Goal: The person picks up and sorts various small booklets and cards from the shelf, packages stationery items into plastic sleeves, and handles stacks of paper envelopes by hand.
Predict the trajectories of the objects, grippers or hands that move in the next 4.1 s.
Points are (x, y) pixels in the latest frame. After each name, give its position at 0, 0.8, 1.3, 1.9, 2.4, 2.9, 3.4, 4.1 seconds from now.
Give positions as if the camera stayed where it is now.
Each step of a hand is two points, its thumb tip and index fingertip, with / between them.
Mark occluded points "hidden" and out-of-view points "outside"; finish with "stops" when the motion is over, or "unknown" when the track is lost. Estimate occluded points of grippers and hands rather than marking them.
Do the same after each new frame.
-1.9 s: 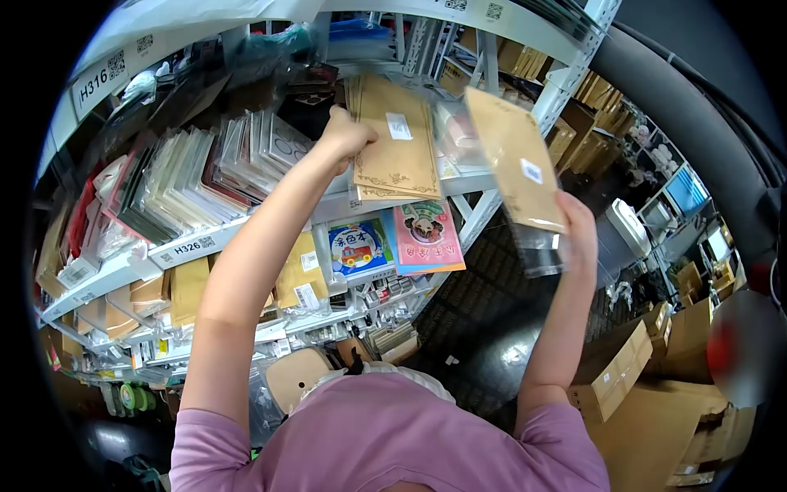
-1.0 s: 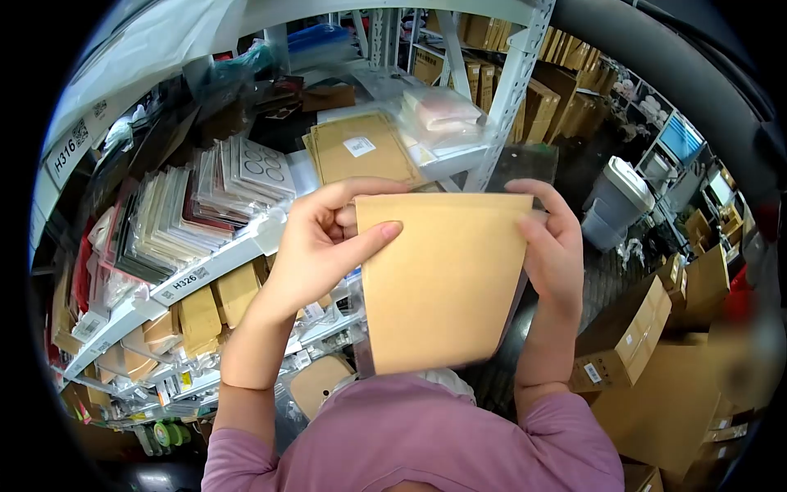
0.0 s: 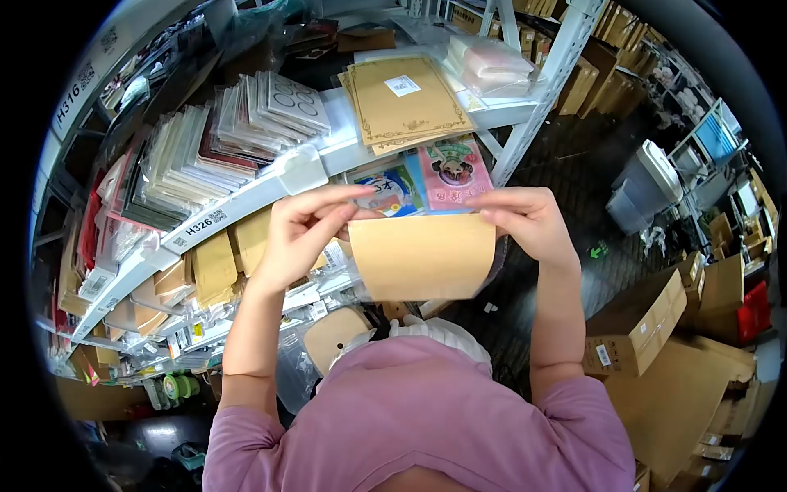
lined kraft paper in clear sleeve: (422, 255) (428, 260) (444, 271) (395, 99) (432, 74) (395, 86) (407, 62) (445, 49)
stack of ornate-bordered kraft paper: (403, 100) (403, 100) (403, 100) (403, 100) (403, 100) (403, 100) (410, 76) (451, 59)
left hand: (344, 205)/(369, 194) (413, 256)/(410, 227) (371, 248)/(381, 232) (291, 100)/(291, 88) (331, 159)/(331, 146) (361, 148)/(366, 138) (355, 153)/(362, 137) (455, 111)/(436, 57)
right hand: (484, 214)/(467, 203) (433, 243)/(444, 199) (514, 240)/(502, 223) (500, 175)/(527, 110) (533, 172)/(547, 142) (444, 151)/(433, 117) (466, 132)/(459, 117) (476, 96)/(510, 64)

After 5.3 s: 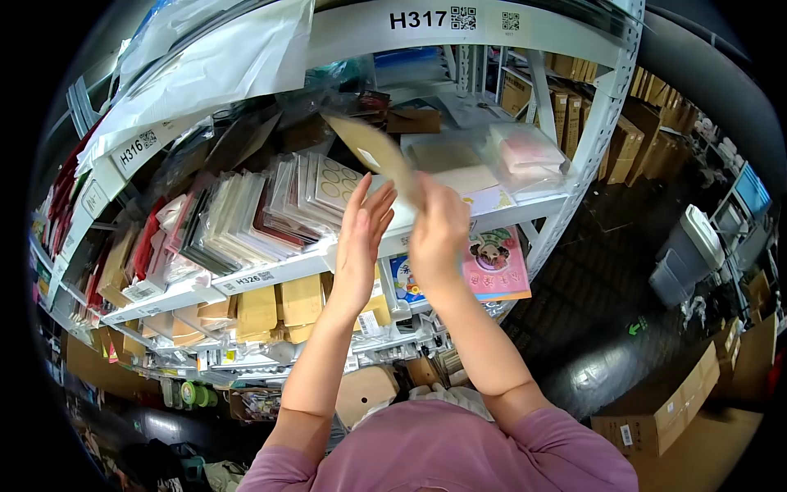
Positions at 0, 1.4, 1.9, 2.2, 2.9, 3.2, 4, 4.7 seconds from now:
lined kraft paper in clear sleeve: (373, 151) (434, 156) (436, 164) (442, 164) (443, 173) stops
stack of ornate-bordered kraft paper: (379, 155) (423, 185) (422, 206) (435, 206) (456, 211) (448, 202) stops
left hand: (367, 211)/(370, 178) (392, 240)/(397, 220) (411, 230)/(398, 213) (417, 225)/(408, 202) (433, 225)/(436, 200) (449, 230)/(448, 208) (504, 207)/(505, 170) (518, 181)/(508, 153)
right hand: (421, 204)/(421, 178) (440, 201)/(434, 181) (433, 204)/(438, 179) (457, 213)/(464, 193) (554, 191)/(546, 158) (570, 130)/(569, 126) (588, 185)/(596, 154) (565, 195)/(571, 174)

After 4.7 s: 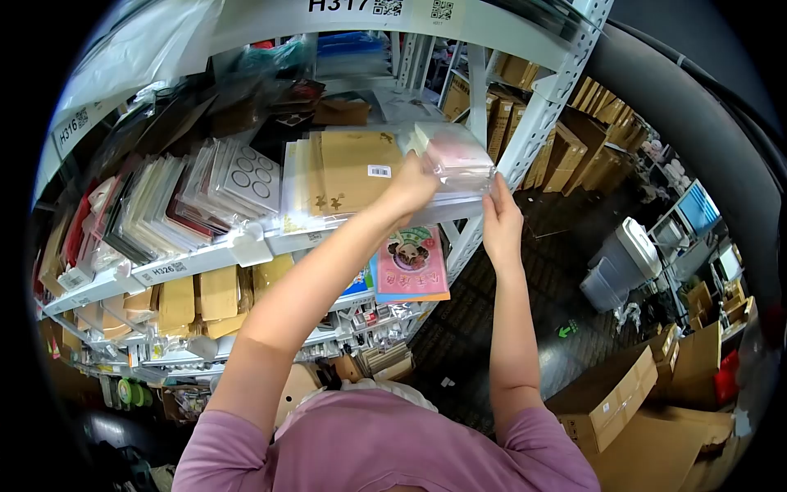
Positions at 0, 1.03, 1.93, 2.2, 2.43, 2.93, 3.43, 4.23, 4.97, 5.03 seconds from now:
lined kraft paper in clear sleeve: (362, 170) (358, 176) (348, 165) (365, 153) (367, 141) (385, 155) (385, 167) (385, 185) (399, 165) (397, 181)
left hand: (436, 179)/(430, 151) (337, 221)/(322, 183) (317, 200)/(304, 169) (326, 149)/(327, 124) (338, 137)/(343, 123) (365, 167)/(385, 145) (364, 177)/(383, 152) (365, 199)/(387, 178) (333, 182)/(348, 160) (341, 192)/(358, 173)
right hand: (488, 197)/(497, 176) (388, 229)/(384, 203) (378, 178)/(377, 168) (394, 149)/(390, 140) (406, 128)/(413, 115) (384, 144)/(407, 142) (392, 173)/(408, 169) (393, 193)/(406, 184) (473, 235)/(472, 203) (503, 223)/(470, 193)

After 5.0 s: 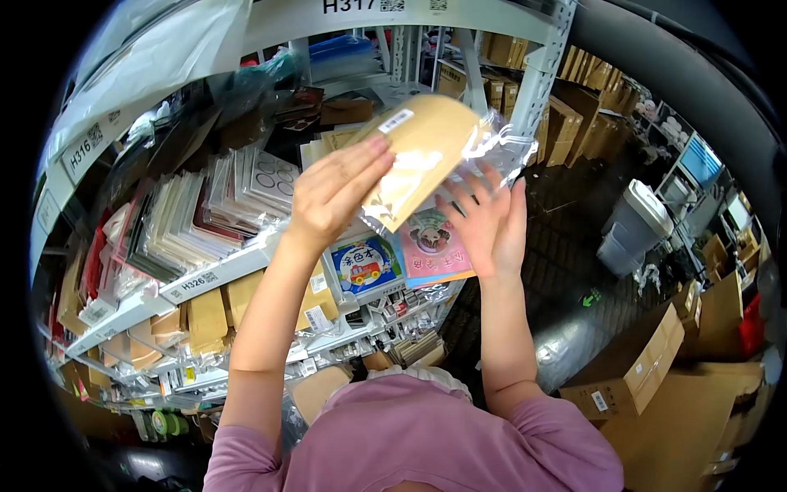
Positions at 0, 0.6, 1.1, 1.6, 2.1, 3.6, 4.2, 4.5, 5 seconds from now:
lined kraft paper in clear sleeve: (418, 160) (391, 168) (372, 153) (386, 154) (384, 156) (375, 152) stops
left hand: (373, 171)/(389, 150) (340, 169)/(363, 148) (338, 184)/(360, 166) (350, 183)/(387, 153) (355, 186)/(343, 150) (356, 211)/(338, 185) (325, 256)/(323, 241) (294, 309)/(292, 302) (275, 357)/(271, 354)
right hand: (522, 182)/(487, 161) (459, 204)/(461, 177) (469, 221)/(465, 213) (450, 228)/(445, 217) (413, 232)/(408, 201) (386, 183)/(385, 161) (360, 214)/(344, 192) (347, 227)/(329, 200) (335, 225)/(330, 217)

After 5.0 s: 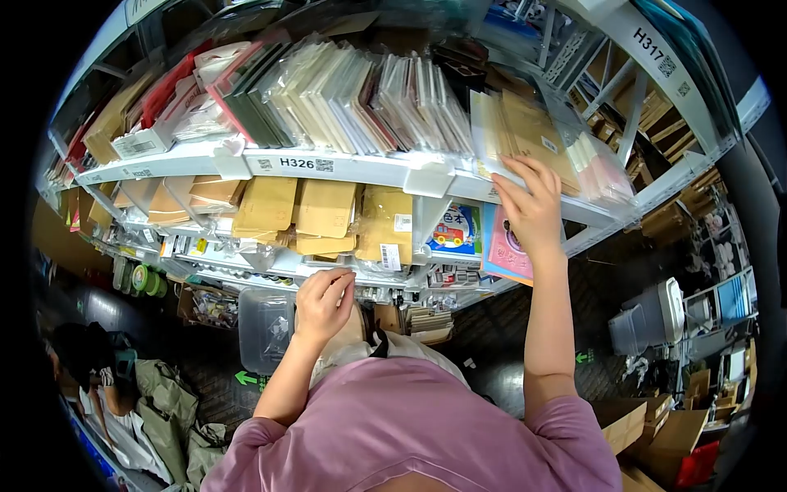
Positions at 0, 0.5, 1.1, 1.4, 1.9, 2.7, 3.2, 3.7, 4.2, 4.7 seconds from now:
plastic-wrapped pack of yellow envelopes: (386, 225) (386, 225) (386, 225) (386, 225) (386, 225) (382, 282) (407, 296) (412, 289) (401, 291) (370, 309)
left hand: (350, 282)/(351, 278) (301, 291)/(301, 286) (272, 300)/(272, 296) (280, 308)/(281, 305) (359, 253)/(354, 254) (369, 316)/(362, 304) (378, 341)/(378, 324) (286, 326)/(341, 291) (340, 322)/(363, 300) (316, 330)/(332, 300)
right hand: (499, 190)/(501, 181) (455, 140)/(459, 115) (366, 291)/(358, 284) (378, 310)/(369, 298) (424, 257)/(414, 261) (392, 289)/(393, 277) (403, 329)/(411, 312) (433, 305)/(440, 285) (410, 325)/(449, 296) (422, 316)/(410, 303)

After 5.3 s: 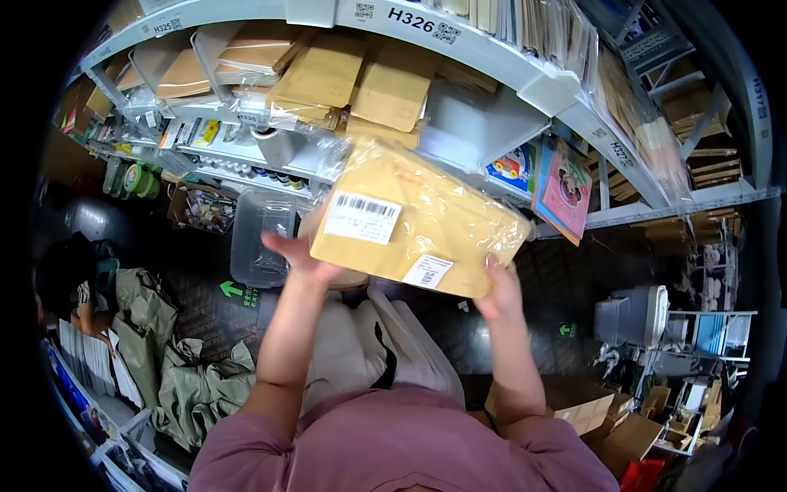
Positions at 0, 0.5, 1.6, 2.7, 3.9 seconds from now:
plastic-wrapped pack of yellow envelopes: (418, 221) (395, 226) (412, 255) (458, 175) (457, 119)
left hand: (254, 244)/(344, 182) (377, 233)/(375, 219) (401, 272)/(384, 235) (421, 221)/(420, 211) (379, 172)/(376, 171)
right hand: (484, 256)/(479, 233) (454, 271)/(490, 246) (433, 279)/(445, 252) (462, 219)/(465, 203) (401, 134)/(398, 105)

